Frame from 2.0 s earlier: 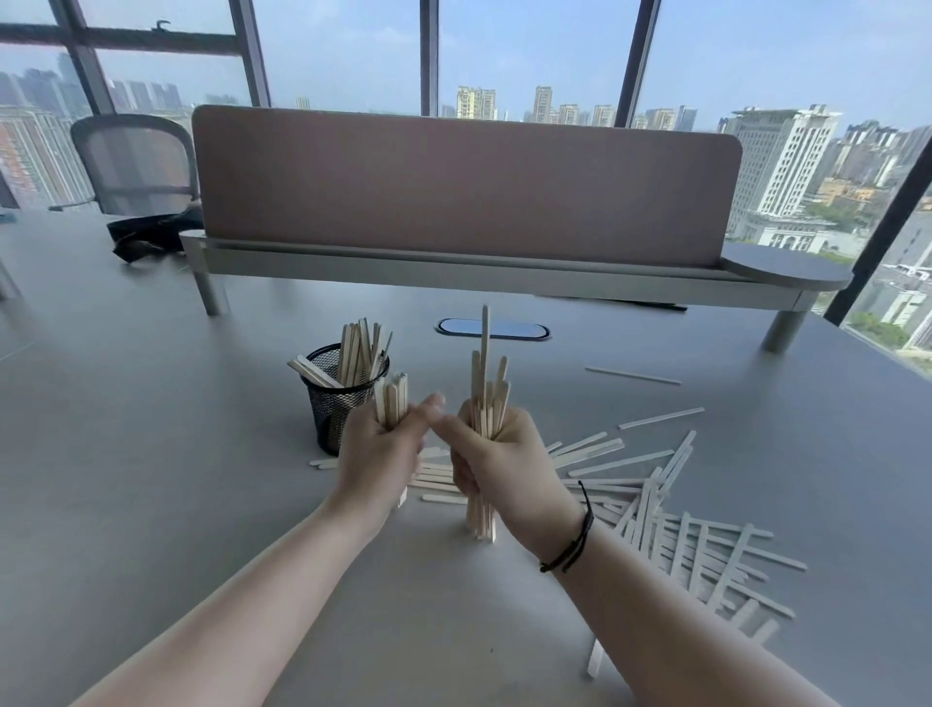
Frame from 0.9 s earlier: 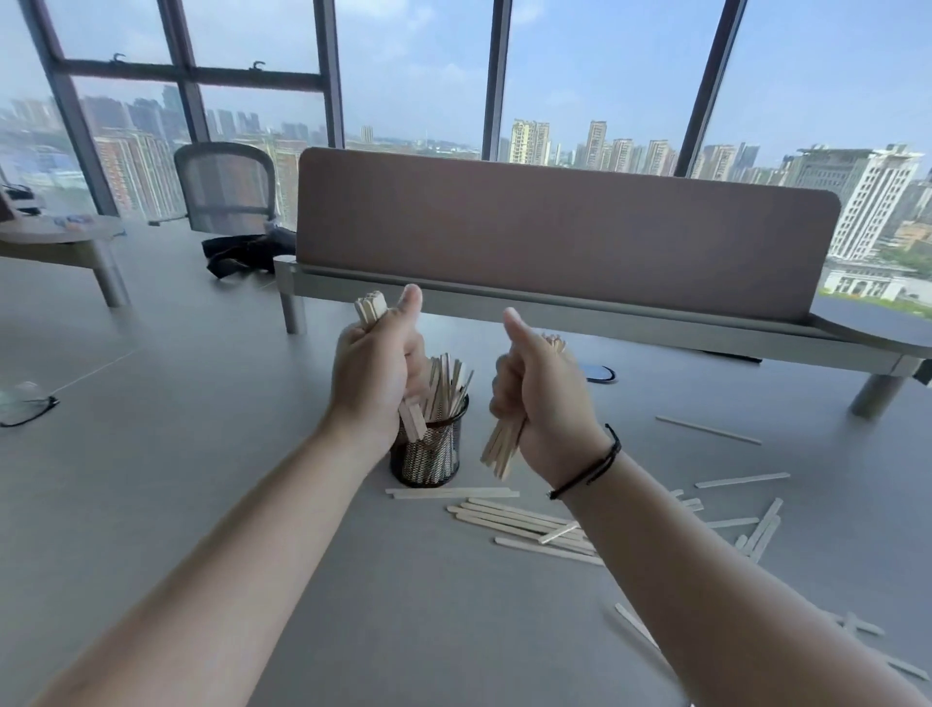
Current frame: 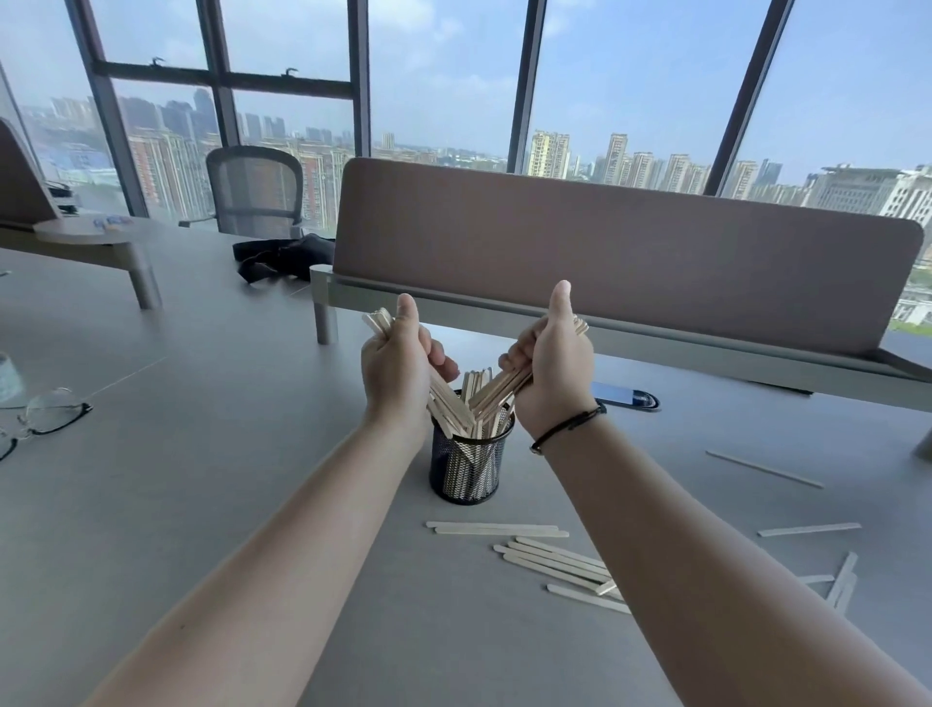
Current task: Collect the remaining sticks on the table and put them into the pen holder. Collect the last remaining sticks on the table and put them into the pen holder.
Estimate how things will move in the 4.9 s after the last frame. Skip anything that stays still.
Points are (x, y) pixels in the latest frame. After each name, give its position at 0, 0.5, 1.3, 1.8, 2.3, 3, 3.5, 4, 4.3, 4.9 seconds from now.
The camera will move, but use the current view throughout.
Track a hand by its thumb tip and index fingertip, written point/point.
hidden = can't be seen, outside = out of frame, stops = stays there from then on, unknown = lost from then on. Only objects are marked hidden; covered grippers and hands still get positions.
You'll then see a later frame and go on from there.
bundle of wooden sticks: (425, 379) (423, 370) (461, 394) (486, 401) hidden hidden hidden hidden hidden hidden
bundle of wooden sticks: (518, 375) (501, 394) (492, 405) hidden hidden hidden hidden hidden hidden hidden
pile of wooden sticks: (582, 570) (582, 570) (582, 570) (582, 570) (582, 570) (582, 570) (582, 570) (782, 694) (726, 672) (718, 671)
left hand: (408, 298)/(420, 352) (387, 286)/(414, 342) (471, 362)/(469, 390) (545, 346)/(518, 343) (543, 383)/(520, 314) (530, 366)/(522, 343) (624, 665)/(576, 508) outside/(634, 547) outside/(690, 571) outside/(739, 571)
right hand: (555, 285)/(546, 345) (496, 325)/(511, 384) (516, 351)/(530, 335) (454, 417)/(481, 372) (454, 441)/(484, 403) (463, 445)/(499, 408) (666, 598)/(658, 533) (758, 674)/(741, 587) (695, 613)/(704, 572) (729, 574)/(712, 524)

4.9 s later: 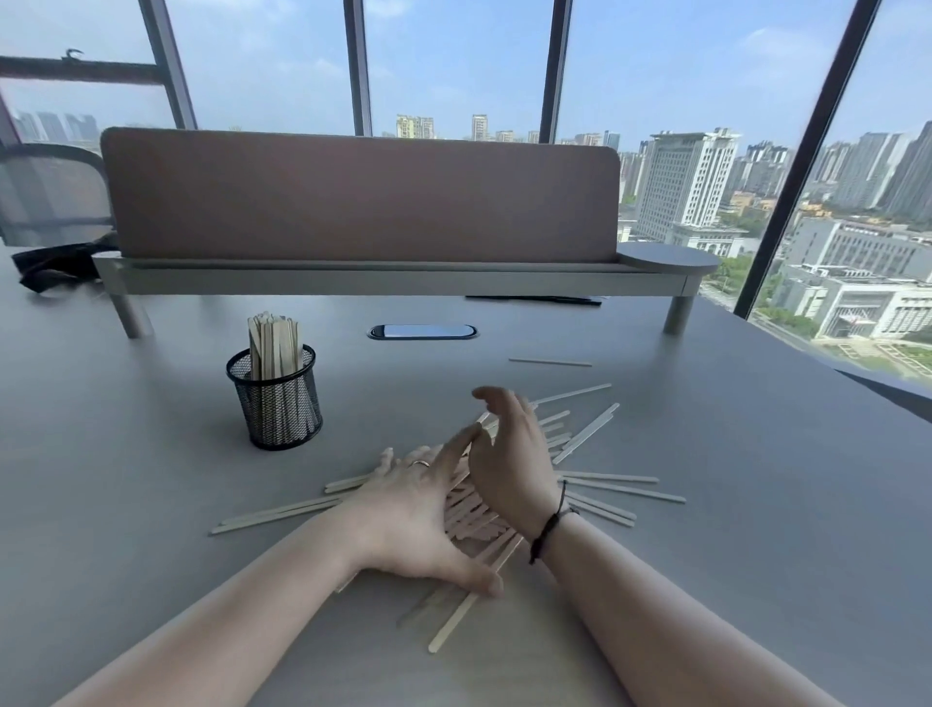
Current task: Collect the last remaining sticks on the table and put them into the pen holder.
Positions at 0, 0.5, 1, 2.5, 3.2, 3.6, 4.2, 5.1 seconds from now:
pile of wooden sticks: (473, 496) (475, 468) (482, 471) (477, 486) (468, 474) (457, 481) (454, 469) (459, 464)
left hand: (502, 585)/(482, 420) (460, 512)/(447, 429) (489, 493)/(462, 422) (456, 514)/(430, 418) (477, 506)/(449, 414) (478, 503)/(451, 411) (462, 487)/(438, 423) (455, 464)/(432, 449)
right hand: (484, 428)/(473, 396) (525, 409)/(541, 383) (499, 420)/(517, 427) (507, 432)/(527, 402) (479, 425)/(493, 396) (437, 440)/(444, 413) (434, 515)/(446, 414) (422, 494)/(445, 407)

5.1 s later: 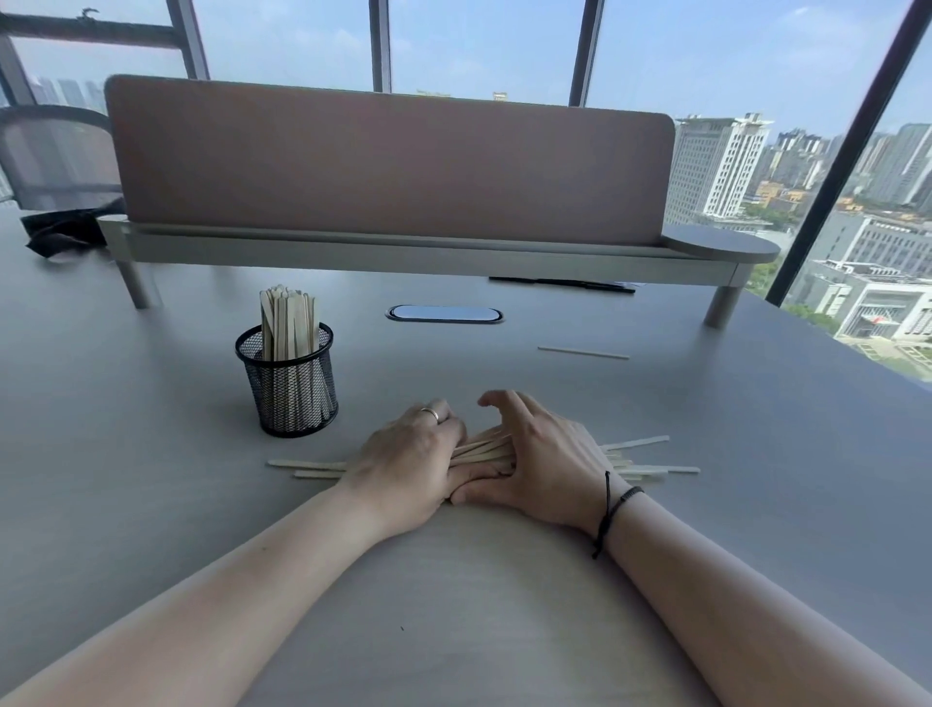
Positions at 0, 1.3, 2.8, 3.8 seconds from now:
bundle of wooden sticks: (444, 456) (418, 429) (384, 428) (384, 422)
bundle of wooden sticks: hidden hidden (544, 470) (551, 452)
left hand: (485, 463)/(458, 444) (442, 436)/(405, 429) (425, 381)/(392, 426) (420, 380)/(390, 434)
right hand: (449, 497)/(475, 399) (475, 494)/(509, 358) (447, 486)/(509, 460) (456, 475)/(538, 466)

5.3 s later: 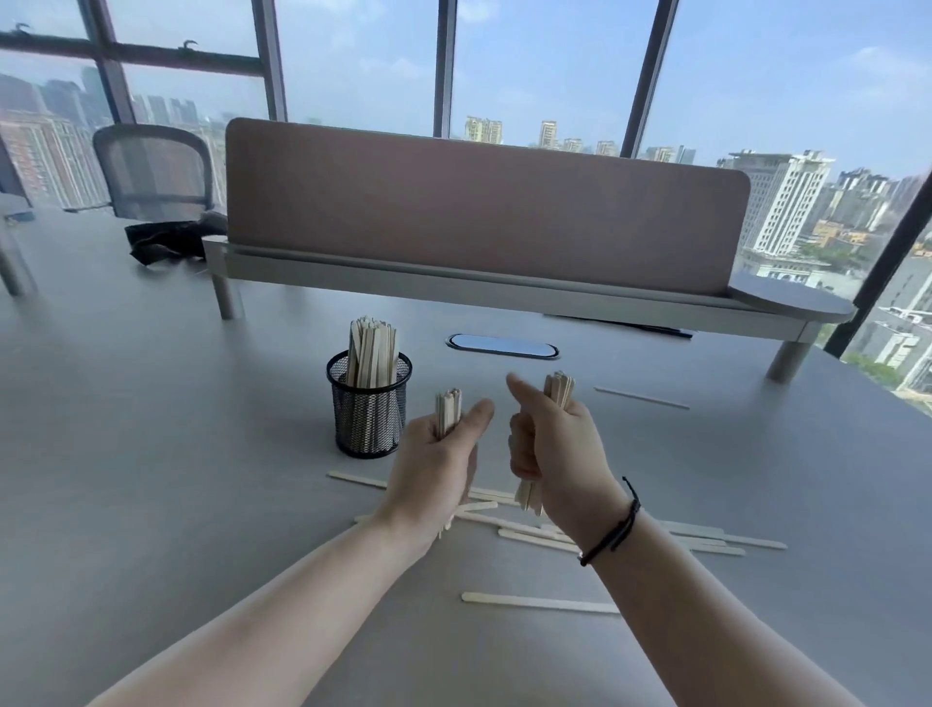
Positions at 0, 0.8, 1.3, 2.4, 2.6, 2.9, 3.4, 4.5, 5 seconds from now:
single wooden stick: (642, 398) (642, 398) (642, 398) (642, 398) (642, 398) (626, 420) (593, 479) hidden hidden
bundle of wooden sticks: (446, 456) (338, 338) hidden hidden hidden hidden hidden hidden hidden
bundle of wooden sticks: (543, 442) (396, 322) hidden hidden hidden hidden hidden hidden hidden
small bundle of wooden sticks: hidden hidden hidden (502, 519) (509, 529) (519, 520) (511, 495) (496, 498) (498, 499)
small bundle of wooden sticks: hidden hidden hidden hidden hidden hidden (613, 509) (586, 511) (583, 511)
left hand: (490, 405)/(455, 456) (346, 281)/(354, 332) (379, 310)/(395, 325) (597, 592)/(575, 471) (593, 639)/(596, 485) (612, 564)/(588, 459) (559, 530)/(540, 472) (524, 527)/(513, 446) (543, 531)/(524, 445)
right hand: (509, 384)/(554, 433) (381, 267)/(398, 305) (386, 303)/(384, 288) (587, 412)/(625, 386) (590, 410)/(623, 393) (587, 431)/(601, 426) (563, 506)/(570, 478) (628, 483)/(633, 457) (553, 467)/(560, 451)

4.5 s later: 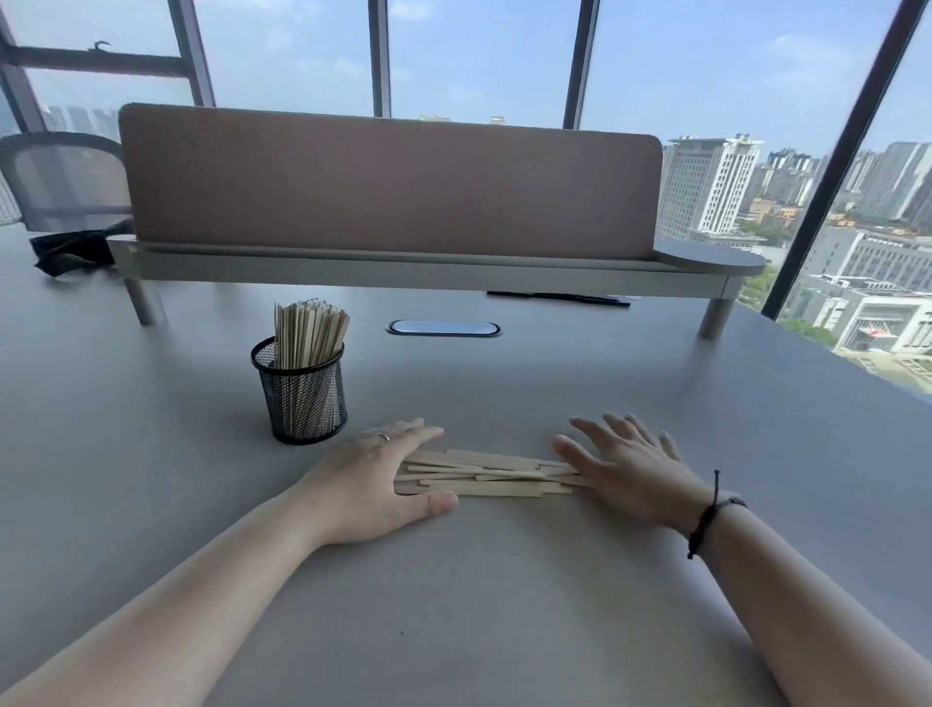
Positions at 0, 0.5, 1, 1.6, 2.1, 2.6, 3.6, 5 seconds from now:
small bundle of wooden sticks: (430, 471) (432, 472) (438, 477) (427, 476) (427, 466) (407, 439) (333, 396) (330, 409)
small bundle of wooden sticks: (524, 475) (519, 475) (517, 479) (514, 471) (515, 467) (503, 474) (487, 483) (496, 452)
left hand: (457, 495)/(446, 419) (476, 497)/(457, 417) (463, 479)/(475, 443) (448, 466)/(473, 446) (432, 468)/(457, 449) (458, 426)/(411, 445) (384, 376)/(371, 386) (376, 359)/(343, 419)
right hand: (558, 441)/(569, 419) (484, 434)/(496, 420) (462, 511)/(471, 441) (459, 496)/(467, 454) (465, 490)/(477, 424) (467, 497)/(481, 417) (474, 490)/(473, 478) (483, 447)/(491, 451)

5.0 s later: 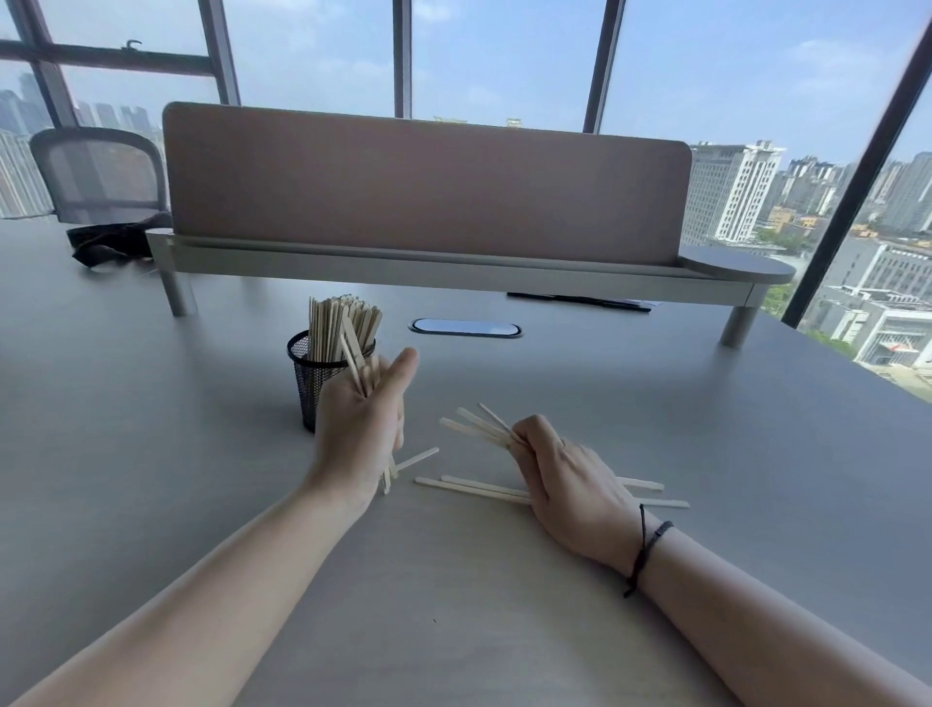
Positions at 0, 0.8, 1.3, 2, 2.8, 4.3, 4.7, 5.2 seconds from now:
small bundle of wooden sticks: (368, 401) (398, 430) (397, 420) (377, 444) (401, 428) (420, 468) (420, 453) (395, 415)
small bundle of wooden sticks: (524, 449) (505, 403) (509, 449) (554, 468) (526, 479) (572, 465) (561, 478) (559, 482)
left hand: (413, 354)/(381, 410) (435, 379)/(405, 430) (437, 375)/(394, 429) (416, 439)/(402, 458) (448, 406)/(431, 419) (435, 476)/(453, 470) (428, 447)/(416, 462) (440, 388)/(438, 411)
right hand: (512, 443)/(519, 448) (457, 382)/(507, 426) (456, 404)/(513, 451) (494, 495)/(503, 480) (488, 478)/(490, 484) (525, 491)/(544, 490) (520, 486)/(558, 494) (520, 485)/(541, 489)

